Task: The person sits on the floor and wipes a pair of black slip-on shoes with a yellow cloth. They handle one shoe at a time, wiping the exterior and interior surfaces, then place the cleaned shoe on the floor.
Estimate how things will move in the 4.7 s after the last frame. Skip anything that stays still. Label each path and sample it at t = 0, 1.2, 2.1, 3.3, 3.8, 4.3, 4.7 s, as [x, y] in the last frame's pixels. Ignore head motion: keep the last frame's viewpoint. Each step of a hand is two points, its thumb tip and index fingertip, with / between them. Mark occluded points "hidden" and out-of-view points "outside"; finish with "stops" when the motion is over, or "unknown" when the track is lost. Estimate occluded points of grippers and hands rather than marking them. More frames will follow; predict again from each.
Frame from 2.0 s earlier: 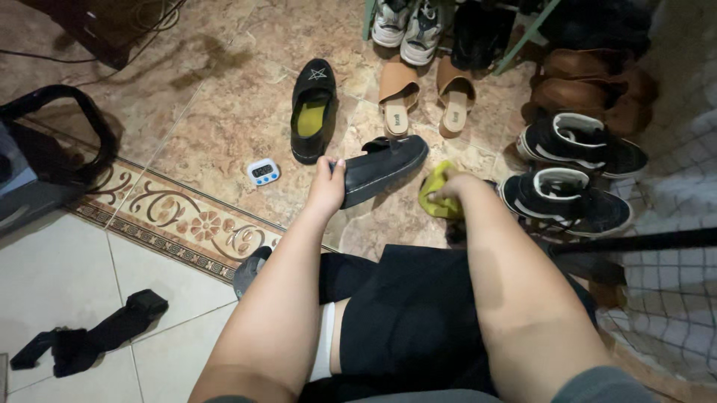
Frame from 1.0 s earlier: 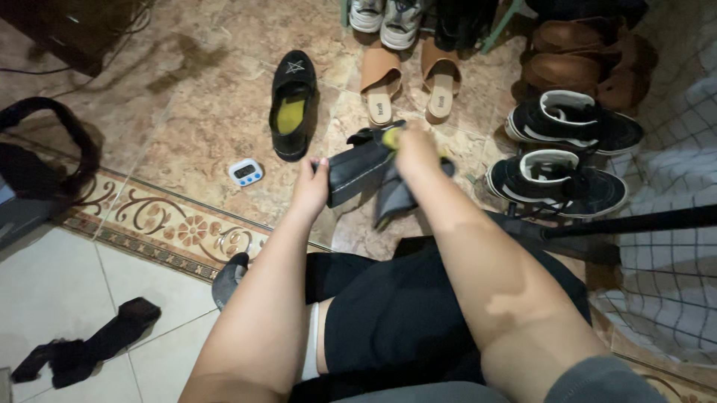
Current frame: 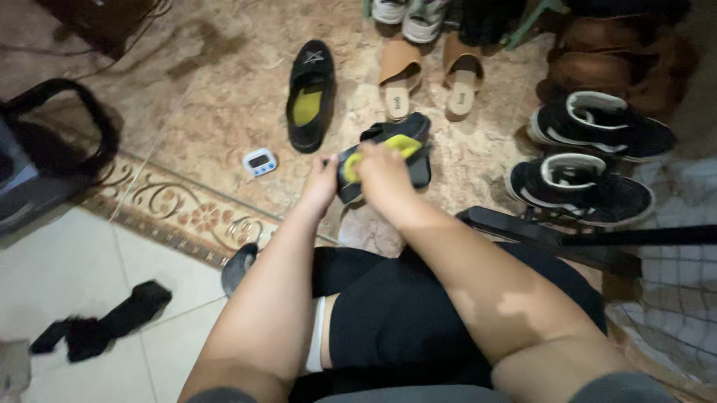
black slip-on shoe with star emblem: [387, 143] [381, 162] [366, 143] [372, 152] [374, 137] [369, 141] [368, 145]
yellow and grey cloth: [394, 157] [427, 172] [415, 159] [388, 181] [364, 159] [403, 167] [388, 166]
left hand: [332, 157]/[332, 162] [336, 162]/[332, 158] [331, 179]/[305, 142] [352, 172]/[326, 128] [351, 170]/[317, 130] [354, 171]/[318, 124] [345, 170]/[315, 130]
right hand: [363, 171]/[363, 169] [443, 140]/[442, 129] [434, 135]/[432, 126] [407, 142]/[414, 140] [358, 171]/[346, 167] [404, 146]/[406, 144] [396, 142]/[397, 139]

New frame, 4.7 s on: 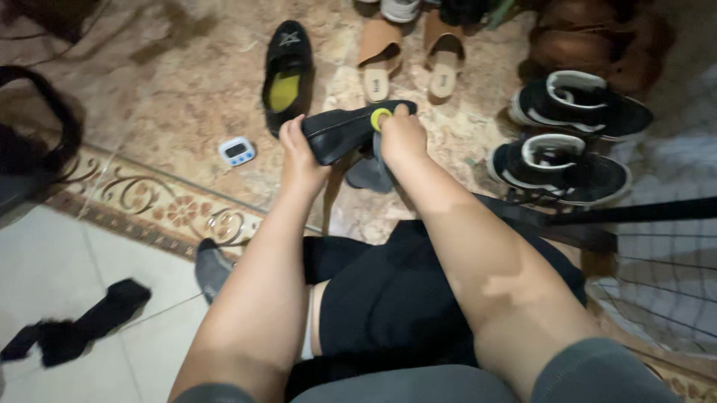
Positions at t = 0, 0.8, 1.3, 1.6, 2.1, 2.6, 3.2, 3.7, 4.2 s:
black slip-on shoe with star emblem: [353, 129] [358, 127] [358, 128] [380, 117] [359, 125] [363, 115] [323, 120] [319, 130] [317, 118]
yellow and grey cloth: [374, 151] [370, 153] [370, 142] [345, 127] [402, 154] [348, 118] [352, 111] [333, 102] [348, 116]
left hand: [330, 156]/[297, 114] [337, 163]/[310, 113] [340, 162]/[318, 110] [348, 153]/[317, 109] [339, 152]/[304, 109] [347, 145]/[304, 98] [333, 137]/[283, 80] [327, 140]/[294, 82] [309, 128]/[281, 79]
right hand: [382, 125]/[383, 123] [386, 116]/[390, 114] [382, 112]/[386, 110] [346, 142]/[341, 140] [412, 112]/[421, 107] [354, 129]/[351, 126] [364, 126]/[350, 118] [329, 138]/[316, 123] [356, 135]/[350, 124]

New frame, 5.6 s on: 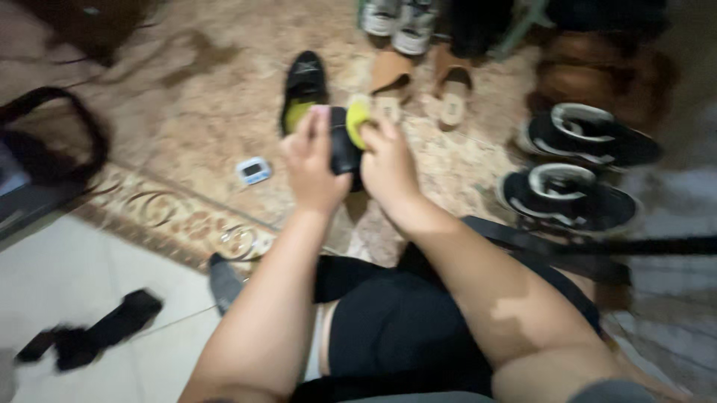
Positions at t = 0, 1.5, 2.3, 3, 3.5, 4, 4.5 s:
black slip-on shoe with star emblem: [345, 146] [324, 168] [348, 166] [356, 164] [355, 173] stops
yellow and grey cloth: [360, 121] [441, 107] [359, 186] [379, 161] [392, 190] [403, 185] [410, 184]
left hand: [340, 160]/[322, 110] [300, 147]/[255, 159] [301, 157]/[325, 197] [306, 156]/[335, 203] [301, 164]/[314, 193] [311, 186]/[303, 187] [317, 187]/[302, 186]
right hand: [373, 151]/[358, 130] [446, 76]/[478, 58] [358, 175]/[351, 169] [370, 163]/[368, 158] [393, 175]/[392, 170] [387, 157]/[395, 154] [407, 162]/[406, 155]

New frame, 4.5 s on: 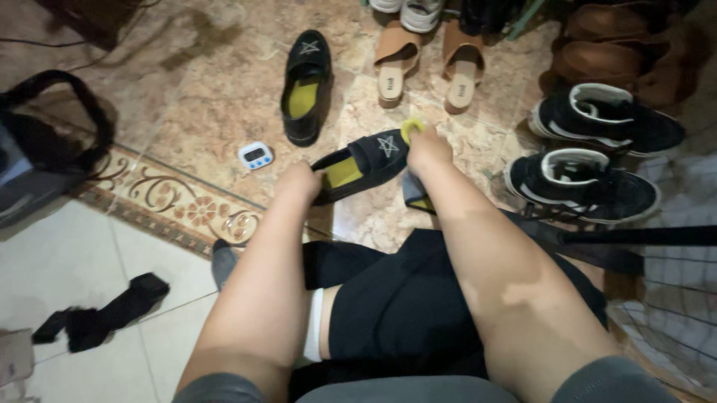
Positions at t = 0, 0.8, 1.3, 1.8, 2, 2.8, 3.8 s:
black slip-on shoe with star emblem: [358, 163] [359, 168] [365, 171] [415, 154] stops
black slip-on shoe with star emblem: [306, 87] [306, 87] [306, 87] [306, 87] [306, 87] [312, 112] [353, 135]
yellow and grey cloth: [416, 170] [415, 179] [410, 188] [429, 203] [434, 200] [385, 189] [366, 194]
left hand: [320, 173]/[305, 173] [324, 175]/[315, 176] [332, 199]/[329, 197] [372, 172]/[379, 159] [332, 157]/[323, 121] [332, 156]/[306, 143] [328, 142]/[307, 142]
right hand: [413, 148]/[412, 141] [409, 159]/[412, 152] [397, 168]/[407, 161] [426, 173]/[434, 173] [429, 172]/[436, 173] [376, 176]/[376, 160] [352, 188]/[340, 168]

